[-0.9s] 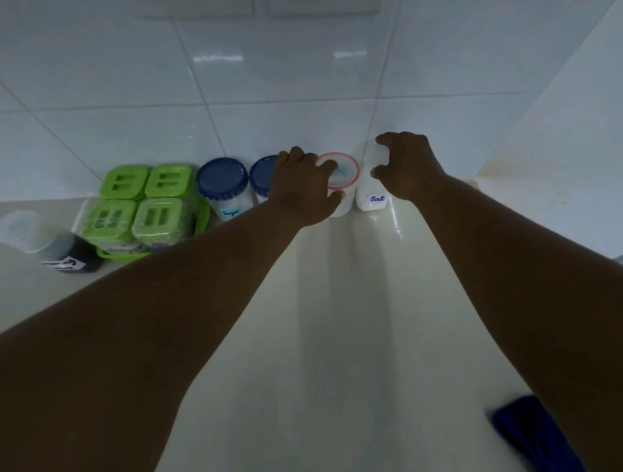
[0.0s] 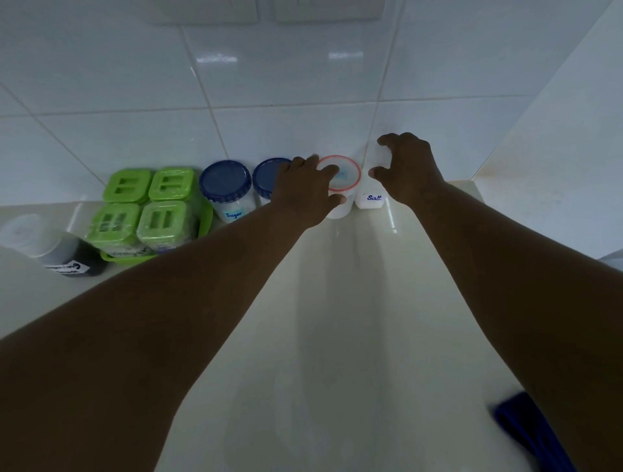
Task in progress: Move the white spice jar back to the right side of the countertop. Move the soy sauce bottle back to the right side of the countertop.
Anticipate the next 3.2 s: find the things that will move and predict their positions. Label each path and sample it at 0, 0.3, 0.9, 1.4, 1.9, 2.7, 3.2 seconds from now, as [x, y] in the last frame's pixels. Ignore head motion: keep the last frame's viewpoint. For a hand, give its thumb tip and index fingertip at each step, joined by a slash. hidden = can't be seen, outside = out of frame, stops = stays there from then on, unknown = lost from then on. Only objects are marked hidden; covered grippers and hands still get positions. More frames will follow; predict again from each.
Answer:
soy sauce bottle with translucent cap: [56, 248] [56, 248] [56, 248] [45, 253] [154, 222] [414, 183] [409, 180]
left hand: [343, 194]/[333, 165] [328, 199]/[314, 160] [102, 348]/[97, 314] [88, 358]/[77, 323] [178, 338]/[172, 308] [334, 292]/[315, 261] [333, 292]/[314, 261]
right hand: [371, 168]/[383, 137] [368, 172]/[381, 136] [67, 262]/[82, 229] [19, 252]/[26, 224] [127, 214]/[145, 164] [423, 171]/[428, 141] [414, 169]/[421, 139]

